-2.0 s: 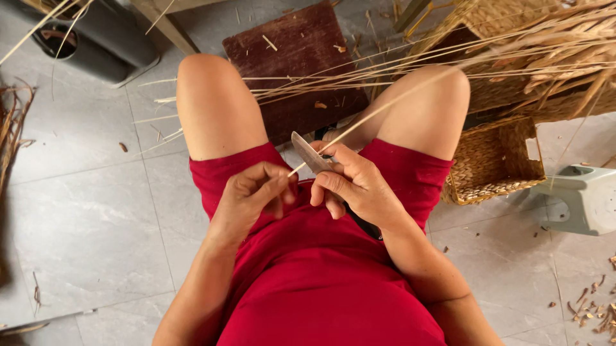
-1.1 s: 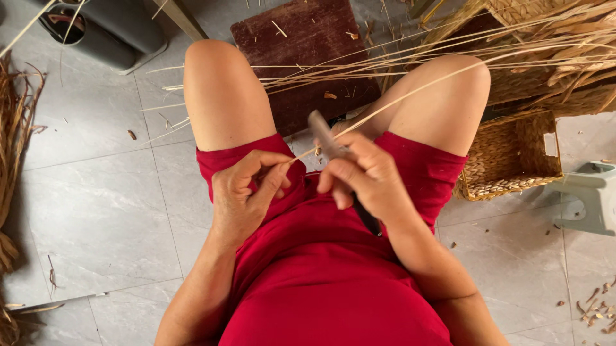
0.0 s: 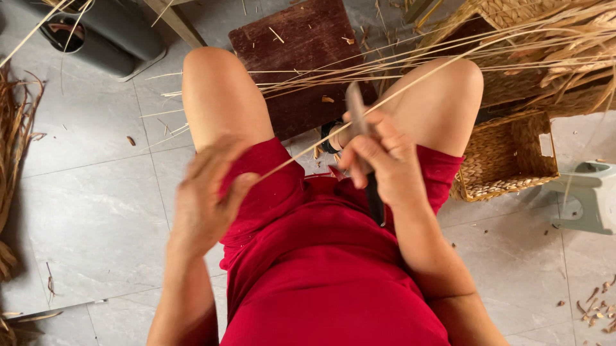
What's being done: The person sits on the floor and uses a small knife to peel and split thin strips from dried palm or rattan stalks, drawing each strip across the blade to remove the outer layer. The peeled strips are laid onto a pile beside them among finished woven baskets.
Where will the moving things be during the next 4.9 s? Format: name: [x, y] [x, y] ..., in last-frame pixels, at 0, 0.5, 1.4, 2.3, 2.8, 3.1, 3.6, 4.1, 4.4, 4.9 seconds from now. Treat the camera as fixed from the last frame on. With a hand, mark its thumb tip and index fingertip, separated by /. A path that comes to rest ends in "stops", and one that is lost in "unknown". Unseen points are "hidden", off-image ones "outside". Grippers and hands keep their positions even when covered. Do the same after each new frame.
small black-handled knife: [366, 154] [395, 139] [332, 180] [401, 133] [341, 169] [406, 133] [403, 132] [352, 157] [401, 136] [379, 144]
long thin pale rattan strip: [346, 125] [354, 123] [336, 132] [345, 124] [332, 130] [339, 135] [330, 129] [324, 136] stops
left hand: [252, 172]/[244, 142] [274, 169]/[282, 170] [284, 167]/[287, 165] [271, 173]/[271, 166] [279, 174]/[283, 178] [269, 180]/[276, 187] [231, 185]/[240, 188] [280, 166]/[288, 169] [259, 177]/[267, 178] [262, 173]/[265, 169]
right hand: [358, 137]/[349, 120] [395, 113]/[387, 95] [327, 166]/[317, 141] [405, 101]/[398, 81] [332, 159]/[322, 137] [407, 100]/[403, 77] [401, 104]/[396, 86] [344, 142]/[334, 124] [398, 109]/[390, 85] [371, 125]/[363, 107]

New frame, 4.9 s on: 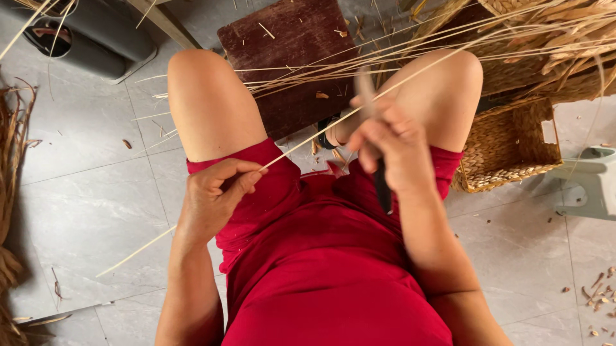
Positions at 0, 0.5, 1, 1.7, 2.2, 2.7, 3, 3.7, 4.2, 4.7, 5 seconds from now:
small black-handled knife: [375, 140] [338, 161] [324, 173] [296, 163] [333, 152] [374, 137] [324, 168] [347, 152] [328, 162] [382, 132] [332, 161]
long thin pale rattan strip: [318, 135] [307, 143] [310, 148] [282, 127] [299, 131] [302, 134] [304, 145] [308, 134] [306, 135] [295, 140] [310, 131]
left hand: [258, 174]/[260, 170] [263, 175]/[266, 169] [263, 177]/[264, 172] [242, 164]/[247, 154] [232, 170]/[237, 165] [222, 184]/[228, 170] [277, 169]/[282, 164] [259, 172]/[266, 165] [264, 170]/[270, 160] [218, 183]/[223, 172] [273, 162]/[280, 156]
right hand: [366, 122]/[357, 103] [327, 149]/[317, 129] [313, 165]/[299, 142] [283, 154]/[273, 133] [324, 137]/[317, 114] [370, 112]/[361, 96] [313, 157]/[302, 142] [338, 135]/[327, 119] [319, 144]/[309, 128] [380, 109]/[373, 87] [322, 143]/[312, 125]

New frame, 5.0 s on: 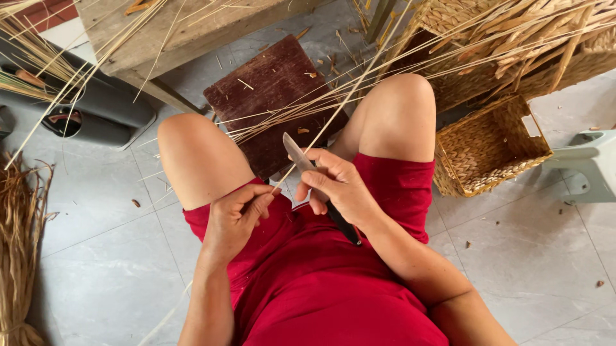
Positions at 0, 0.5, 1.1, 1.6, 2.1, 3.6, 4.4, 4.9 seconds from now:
small black-handled knife: [321, 188] [355, 160] [402, 140] [381, 144] [333, 177] [395, 136] [344, 164] [315, 183]
long thin pale rattan strip: [296, 164] [295, 165] [296, 148] [303, 156] [291, 156] [302, 156] [297, 157] [288, 164]
left hand: [267, 198]/[273, 192] [250, 199]/[253, 194] [248, 188]/[253, 187] [254, 192]/[258, 190] [260, 185]/[262, 183] [267, 181]/[271, 183] [270, 181]/[273, 181] [272, 180]/[276, 181]
right hand: [308, 173]/[297, 159] [350, 142]/[340, 125] [407, 109]/[398, 101] [377, 125]/[375, 107] [324, 169]/[315, 140] [395, 111]/[397, 88] [330, 152]/[320, 126] [302, 171]/[290, 157]

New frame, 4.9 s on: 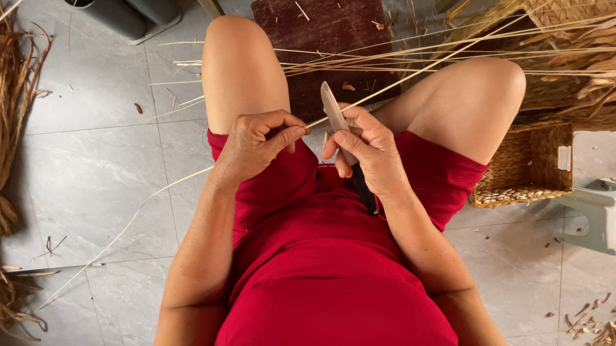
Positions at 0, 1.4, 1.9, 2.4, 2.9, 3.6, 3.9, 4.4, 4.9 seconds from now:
small black-handled knife: [347, 148] [416, 124] [366, 134] [351, 142] [393, 137] [341, 149] [362, 136] [416, 117] [344, 146]
long thin pale rattan strip: [325, 118] [340, 99] [332, 108] [328, 111] [344, 107] [323, 116] [328, 113] [342, 112] [323, 117]
left hand: [303, 130]/[305, 133] [301, 125]/[305, 119] [297, 126]/[303, 126] [298, 127]/[303, 131] [299, 130]/[302, 129] [301, 131]/[304, 128] [300, 129]/[301, 128] stops
right hand: [339, 131]/[329, 111] [413, 103]/[415, 67] [354, 116]/[347, 87] [343, 125]/[337, 103] [390, 119]/[397, 81] [332, 135]/[326, 107] [352, 123]/[350, 92] [418, 95]/[418, 71] [331, 133]/[326, 109]

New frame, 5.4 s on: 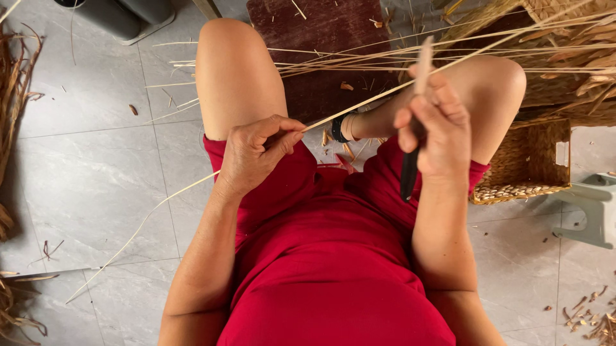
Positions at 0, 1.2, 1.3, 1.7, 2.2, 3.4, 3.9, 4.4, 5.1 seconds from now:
small black-handled knife: [416, 119] [356, 140] [358, 140] [418, 116] [345, 148] [377, 61] [384, 64] [382, 82] [547, 57]
long thin pale rattan strip: [346, 111] [327, 118] [328, 117] [338, 114] [323, 113] [359, 44] [365, 51] [336, 38] [345, 39]
left hand: [300, 135]/[302, 128] [296, 133]/[301, 134] [297, 133]/[301, 134] [285, 134]/[289, 138] [305, 127]/[309, 121] [334, 68]/[341, 60] [335, 77]/[339, 72] [308, 65]/[317, 64] [310, 70]/[318, 71]
right hand: [425, 100]/[428, 73] [347, 122]/[336, 104] [350, 123]/[338, 104] [416, 90]/[412, 66] [333, 134]/[327, 103] [371, 41]/[357, 32] [386, 42]/[374, 38] [377, 71]/[408, 9] [590, 19]/outside

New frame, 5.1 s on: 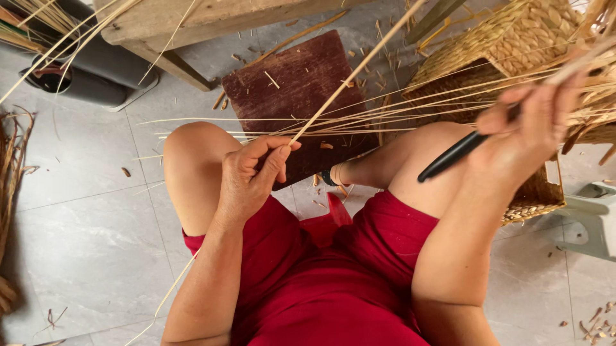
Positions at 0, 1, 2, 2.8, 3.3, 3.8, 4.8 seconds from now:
small black-handled knife: [515, 112] [437, 122] [424, 119] [364, 142] [340, 158] [378, 146] [447, 123]
long thin pale rattan strip: [318, 114] [334, 120] [337, 131] [324, 136] [313, 141] [332, 141] [333, 131]
left hand: [287, 147]/[295, 146] [285, 154]/[293, 155] [255, 173]/[264, 168] [279, 168]/[286, 166] [285, 162]/[291, 161] [294, 164]/[301, 163] [269, 167]/[276, 167]
right hand: [549, 81]/[577, 52] [434, 99]/[433, 66] [425, 103]/[421, 80] [354, 130]/[346, 113] [330, 145]/[322, 130] [369, 131]/[371, 96] [456, 93]/[475, 58]

